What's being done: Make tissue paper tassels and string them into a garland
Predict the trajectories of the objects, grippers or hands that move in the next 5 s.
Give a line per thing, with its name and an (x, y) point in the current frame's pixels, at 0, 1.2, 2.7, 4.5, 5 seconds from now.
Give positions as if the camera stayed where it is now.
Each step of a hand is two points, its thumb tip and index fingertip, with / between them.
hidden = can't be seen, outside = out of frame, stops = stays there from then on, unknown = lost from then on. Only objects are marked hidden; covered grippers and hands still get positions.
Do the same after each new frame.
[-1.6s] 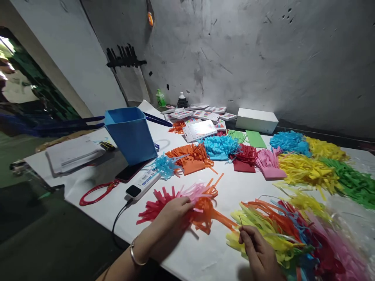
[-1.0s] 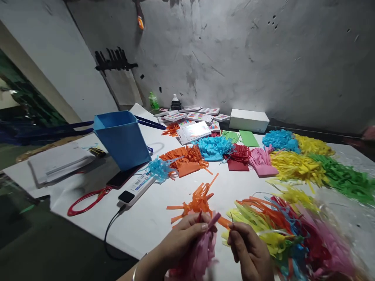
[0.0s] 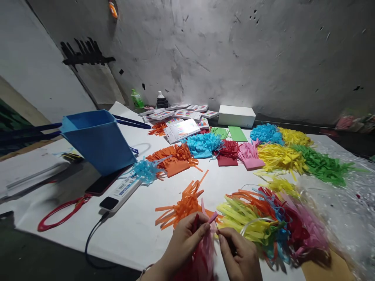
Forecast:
pink tissue tassel: (206, 250) (246, 207) (239, 206) stops
red tissue tassel: (191, 270) (199, 226) (198, 259) (244, 224) (244, 224)
orange tissue tassel: (186, 207) (186, 207) (186, 207) (187, 222) (133, 198)
left hand: (211, 224)/(210, 230) (203, 203)/(200, 205) (211, 218)/(209, 226) (196, 205)/(196, 205) (137, 168)/(134, 166)
right hand: (220, 237)/(214, 238) (249, 222)/(243, 206) (221, 235)/(216, 239) unknown

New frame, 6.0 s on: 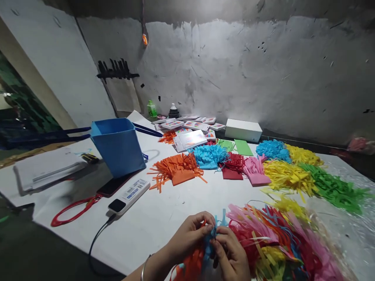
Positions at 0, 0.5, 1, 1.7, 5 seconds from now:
orange tissue tassel: (190, 265) (198, 271) (201, 277) outside outside
light blue tissue tassel: (212, 238) (216, 231) (218, 235) (211, 251) (257, 249)
needle with white ribbon: hidden hidden (240, 224) (225, 243) outside
left hand: (214, 227)/(214, 232) (213, 223)/(211, 229) (214, 253)/(217, 258) (219, 241)/(216, 242) outside
right hand: (216, 241)/(211, 247) (219, 243)/(213, 246) (238, 229)/(233, 228) (231, 251)/(226, 241) outside

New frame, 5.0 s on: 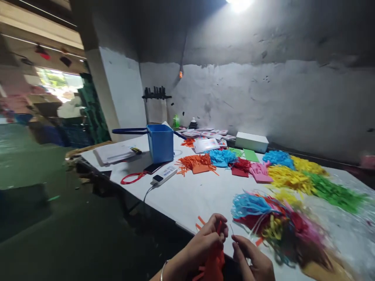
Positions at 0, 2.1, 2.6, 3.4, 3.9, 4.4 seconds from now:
orange tissue tassel: (213, 261) (235, 247) (235, 248) (240, 264) (242, 218) (285, 200)
multicolored tassel garland: (278, 222) (278, 222) (278, 222) (278, 222) (287, 223) (301, 217)
needle with white ribbon: (233, 233) hidden hidden (249, 258) hidden hidden
left hand: (222, 245)/(226, 225) (235, 249)/(231, 254) (234, 254)/(236, 260) (241, 260)/(244, 259) (192, 178)/(192, 181) (164, 164)/(165, 165)

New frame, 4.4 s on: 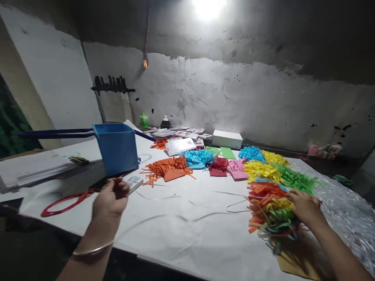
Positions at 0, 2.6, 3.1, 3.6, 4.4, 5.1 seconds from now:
multicolored tassel garland: (274, 209) hidden (265, 223) (229, 208) (218, 209) outside
left hand: (115, 179)/(115, 181) (237, 243)/(233, 247) (245, 200)/(236, 204) (225, 179)/(225, 182) (215, 181)/(211, 190) (211, 226)/(213, 239)

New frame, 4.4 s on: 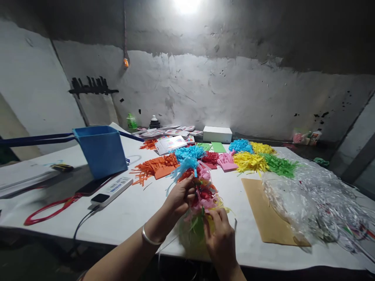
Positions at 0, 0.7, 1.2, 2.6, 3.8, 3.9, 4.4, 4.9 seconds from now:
multicolored tassel garland: (199, 195) (202, 249) outside (241, 271) outside outside outside outside
left hand: (198, 171)/(195, 181) (189, 208)/(191, 219) (194, 248)/(189, 259) outside (203, 242)/(202, 251) (205, 247)/(205, 257) (193, 253)/(196, 261) (198, 272)/(208, 279)
right hand: (207, 219)/(203, 216) (256, 221)/(256, 231) outside outside outside outside outside outside

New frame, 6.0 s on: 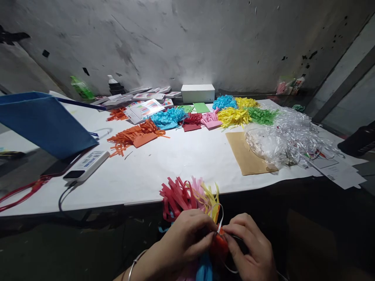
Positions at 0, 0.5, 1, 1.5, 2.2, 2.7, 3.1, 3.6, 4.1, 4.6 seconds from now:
multicolored tassel garland: (193, 226) (192, 224) (193, 229) (192, 229) (193, 228) (193, 229) (202, 236) (188, 229) (183, 208) (200, 208)
needle with white ribbon: (220, 226) (220, 225) (222, 230) (222, 230) (223, 230) (224, 229) (225, 219) hidden hidden hidden
left hand: (212, 234)/(216, 239) (213, 233)/(212, 240) (211, 233)/(217, 237) (216, 234)/(220, 236) (215, 228)/(224, 223) (217, 231)/(222, 236) (208, 218)/(212, 207) (196, 225)/(218, 214) (211, 228)/(224, 212) (205, 220)/(199, 173)
right hand: (228, 234)/(222, 232) (228, 235)/(220, 235) (229, 232)/(223, 238) (229, 231)/(225, 239) (232, 230)/(226, 239) (233, 232)/(229, 241) (240, 226)/(238, 222) (209, 227)/(203, 233) (198, 232)/(191, 230) (201, 238)/(203, 189)

